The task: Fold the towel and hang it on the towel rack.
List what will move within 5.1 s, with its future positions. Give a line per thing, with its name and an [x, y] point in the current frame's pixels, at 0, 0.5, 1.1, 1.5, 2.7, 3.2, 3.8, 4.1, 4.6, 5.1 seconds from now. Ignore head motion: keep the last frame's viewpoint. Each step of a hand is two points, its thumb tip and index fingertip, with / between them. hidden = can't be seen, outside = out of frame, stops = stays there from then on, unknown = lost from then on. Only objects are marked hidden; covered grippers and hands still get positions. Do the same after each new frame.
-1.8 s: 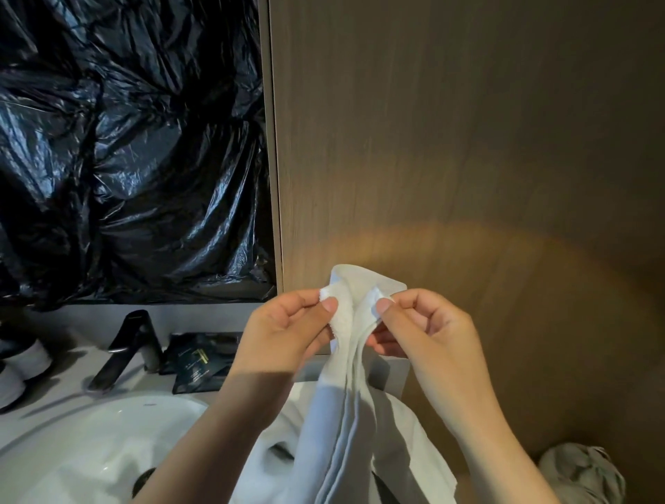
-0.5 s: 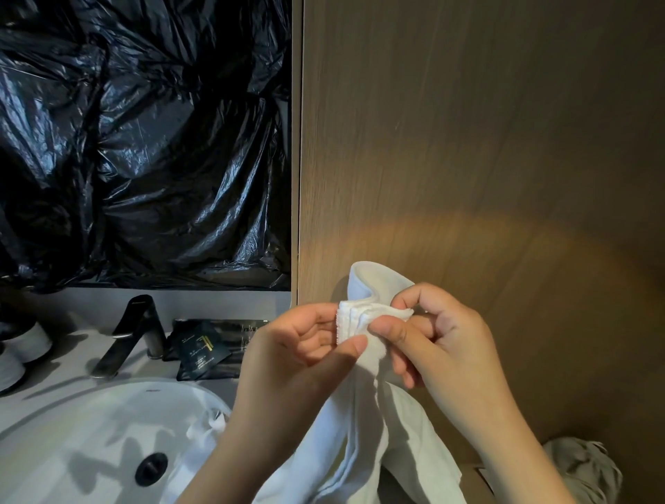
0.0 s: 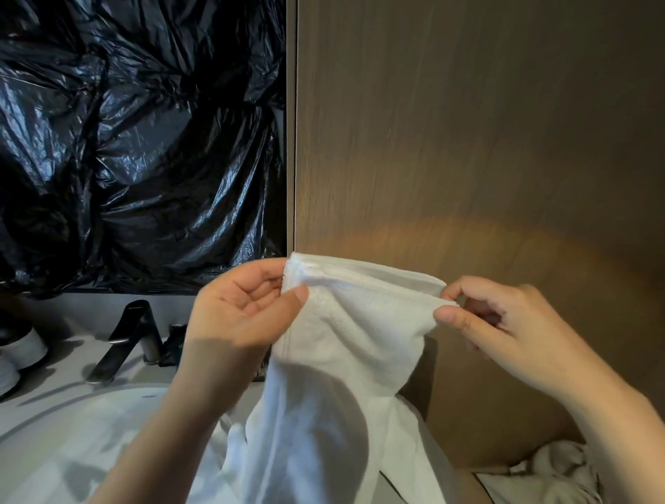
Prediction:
white towel: [332, 374] [379, 331] [387, 321] [375, 344] [406, 380] [411, 371] [321, 460] [334, 471] [313, 469] [288, 478]
left hand: [311, 295]/[314, 271] [297, 224]/[302, 199] [319, 209]/[316, 179] [363, 230]/[357, 201] [381, 349]/[360, 324] [344, 377]/[326, 395] [301, 399]/[254, 398] [323, 400]/[290, 407] [286, 408]/[273, 408] [235, 416]/[213, 431]
right hand: [436, 308]/[438, 317] [486, 218]/[489, 236] [517, 207]/[508, 212] [434, 215]/[436, 177] [443, 222]/[437, 237] [493, 208]/[484, 224] [439, 370]/[431, 383] [460, 402]/[453, 414] [362, 410]/[362, 388] [319, 412]/[315, 404]

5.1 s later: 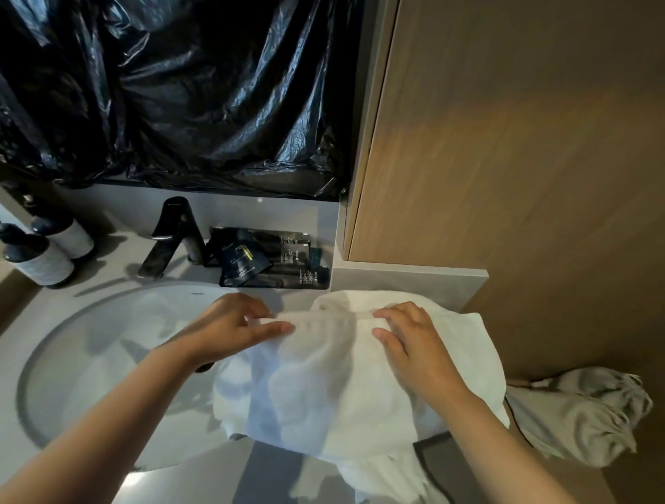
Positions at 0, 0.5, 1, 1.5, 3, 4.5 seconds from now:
white towel: [348, 382] [339, 378] [345, 378] [353, 380] [426, 301] [389, 386]
left hand: [294, 322]/[270, 333] [287, 309]/[242, 326] [281, 312]/[261, 304] [332, 334]/[291, 325] [381, 269]/[325, 267] [364, 498]/[358, 452]
right hand: [378, 325]/[372, 316] [369, 312]/[369, 315] [387, 318]/[408, 327] [396, 320]/[409, 318] [509, 264]/[503, 260] [475, 413]/[474, 388]

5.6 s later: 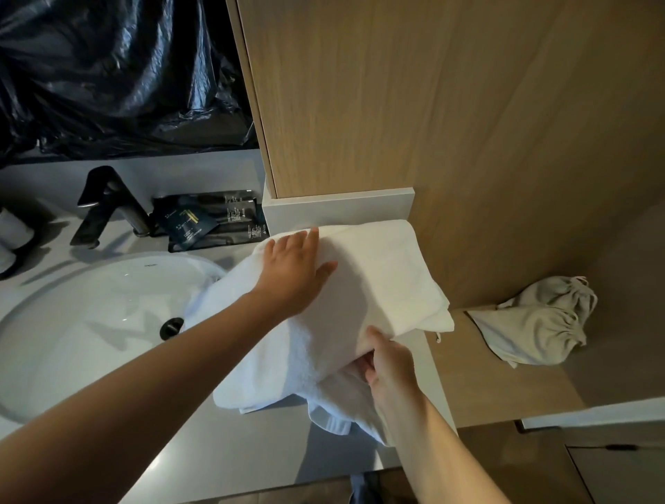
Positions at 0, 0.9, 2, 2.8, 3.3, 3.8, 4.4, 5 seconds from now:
white towel: [332, 312] [327, 314] [629, 399] hidden hidden hidden hidden hidden
left hand: [331, 258]/[312, 225] [341, 249]/[311, 249] [586, 295]/[529, 147] unknown
right hand: [359, 336]/[353, 335] [388, 327]/[385, 338] outside unknown

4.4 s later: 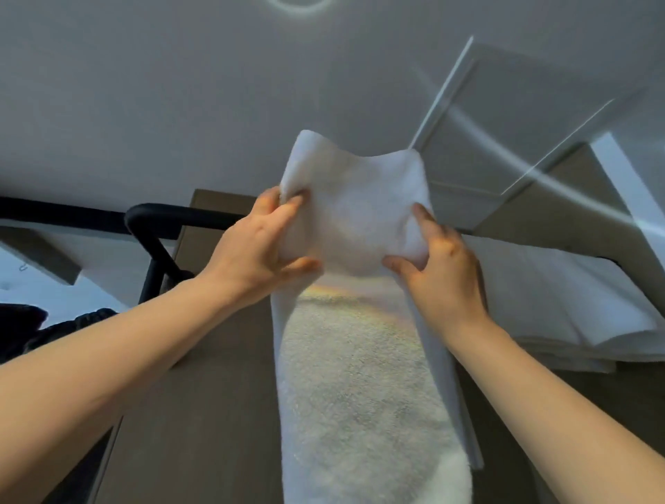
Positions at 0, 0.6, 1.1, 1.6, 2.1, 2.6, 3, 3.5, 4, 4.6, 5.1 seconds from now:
white towel: [364, 327] [342, 320] [343, 334] [339, 334] [335, 329] [343, 275] [348, 274] [350, 280] [349, 282] [357, 290] [348, 287]
left hand: [325, 264]/[305, 191] [318, 201]/[297, 211] [305, 207]/[288, 197] [293, 242]/[293, 261] [291, 234]/[291, 248] [309, 189]/[287, 192] [286, 185]/[276, 203] [321, 238]/[284, 216] [319, 305]/[321, 312] [319, 303]/[311, 324] [300, 323]/[300, 332]
right hand: [385, 253]/[417, 197] [367, 231]/[392, 200] [344, 236]/[362, 226] [349, 238]/[365, 213] [390, 276]/[383, 294] [400, 223]/[413, 247] [392, 217]/[413, 231] [402, 248]/[421, 228] [404, 315]/[398, 318] [407, 310]/[402, 301] [397, 326]/[386, 323]

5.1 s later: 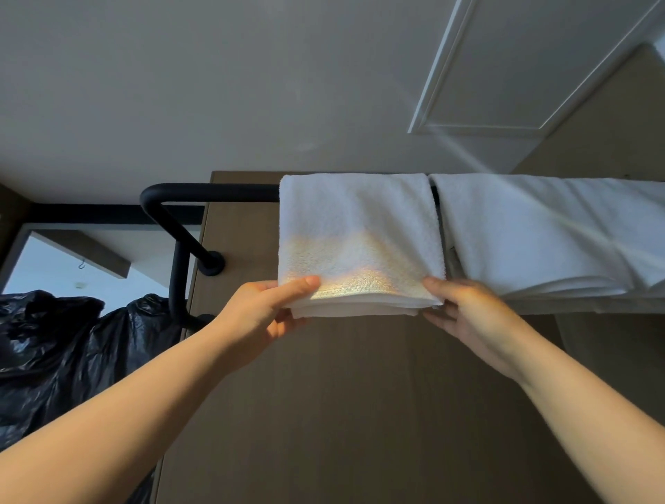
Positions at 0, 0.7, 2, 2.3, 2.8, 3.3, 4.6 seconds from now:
white towel: [359, 244] [358, 243] [378, 241] [376, 243] [370, 244] hidden hidden
left hand: [313, 286]/[318, 297] [315, 288]/[313, 304] [338, 291]/[337, 292] [336, 295]/[330, 298] [320, 385]/[304, 370] outside outside
right hand: [421, 282]/[410, 281] [413, 280]/[397, 278] [435, 285]/[443, 289] [441, 290]/[448, 295] [411, 461]/[414, 455] outside outside

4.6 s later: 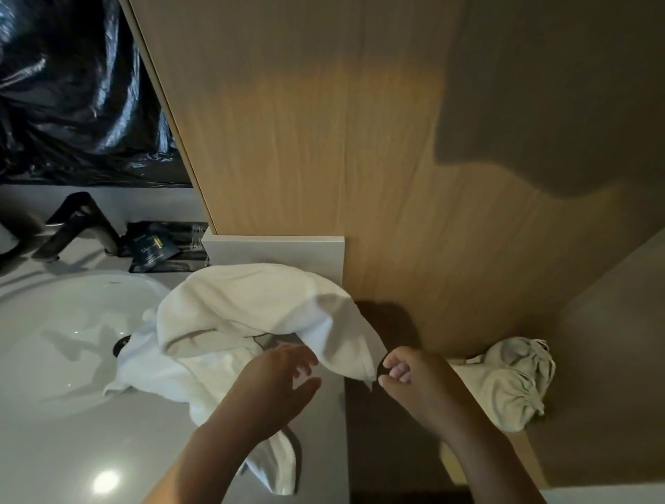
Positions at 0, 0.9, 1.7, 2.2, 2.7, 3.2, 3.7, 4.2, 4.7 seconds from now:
white towel: [208, 379] [208, 379] [195, 371] [189, 342] [226, 382] [189, 364] [193, 324] [196, 302] [242, 346]
left hand: [322, 375]/[322, 361] [207, 327]/[200, 295] [202, 340]/[210, 320] [201, 320]/[211, 303] [226, 352]/[235, 332] [183, 299]/[210, 282] [207, 290]/[217, 280] [227, 197]/[208, 216] [244, 322]/[240, 328]
right hand: [373, 375]/[380, 369] [288, 309]/[308, 284] [254, 329]/[261, 346] [276, 283]/[279, 301] [246, 357]/[282, 342] [218, 346]/[238, 347] [282, 237]/[271, 238] [240, 232]/[274, 208] [339, 251]/[348, 289]

